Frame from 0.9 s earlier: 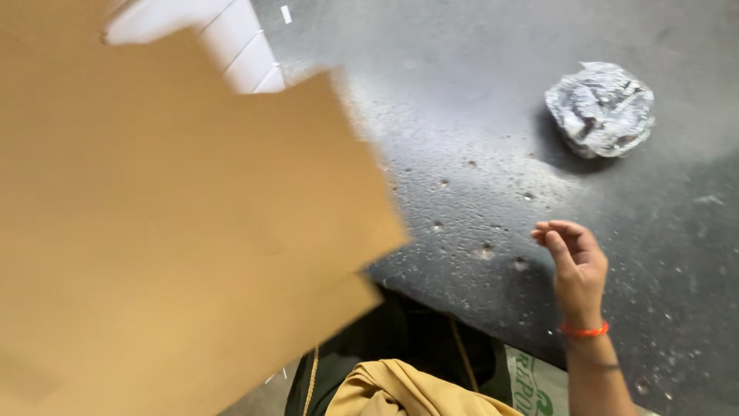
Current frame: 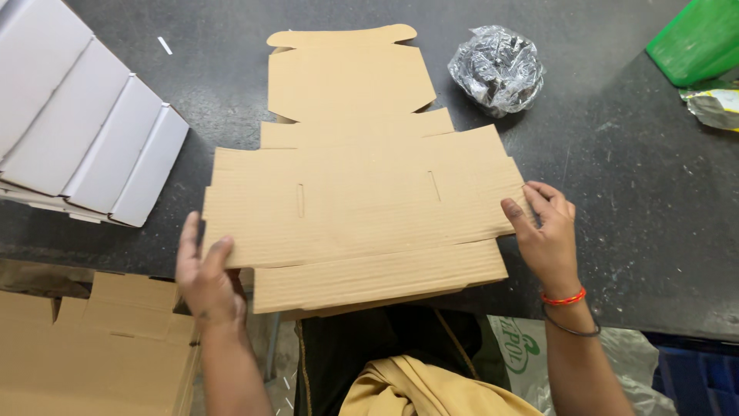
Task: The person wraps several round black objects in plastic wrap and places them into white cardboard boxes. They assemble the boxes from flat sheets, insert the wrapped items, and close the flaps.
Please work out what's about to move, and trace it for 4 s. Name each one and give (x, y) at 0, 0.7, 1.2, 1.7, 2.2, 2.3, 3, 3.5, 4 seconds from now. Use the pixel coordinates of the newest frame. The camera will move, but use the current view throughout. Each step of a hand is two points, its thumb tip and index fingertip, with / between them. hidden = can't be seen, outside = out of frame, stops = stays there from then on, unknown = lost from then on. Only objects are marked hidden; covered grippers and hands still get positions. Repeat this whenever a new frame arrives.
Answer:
brown and white cardboard box blank: (364, 191) (371, 183) (379, 186) (373, 198) (381, 197) (385, 197) (386, 176) (378, 184) (365, 185)
flat brown cardboard box blank: (369, 303) (258, 218) stops
left hand: (226, 241)/(197, 216) (371, 243)/(364, 198) (329, 226)/(329, 208) (325, 254)/(310, 224) (317, 259)/(307, 234) (319, 251)/(309, 228) (349, 263)/(342, 216) (315, 178)/(306, 171) (448, 268)/(416, 259)
right hand: (505, 206)/(522, 190) (417, 233)/(412, 194) (395, 290)/(389, 257) (335, 163)/(338, 167) (325, 142)/(336, 154) (323, 151)/(338, 163) (356, 204)/(350, 198) (440, 172)/(444, 167) (413, 195)/(424, 169)

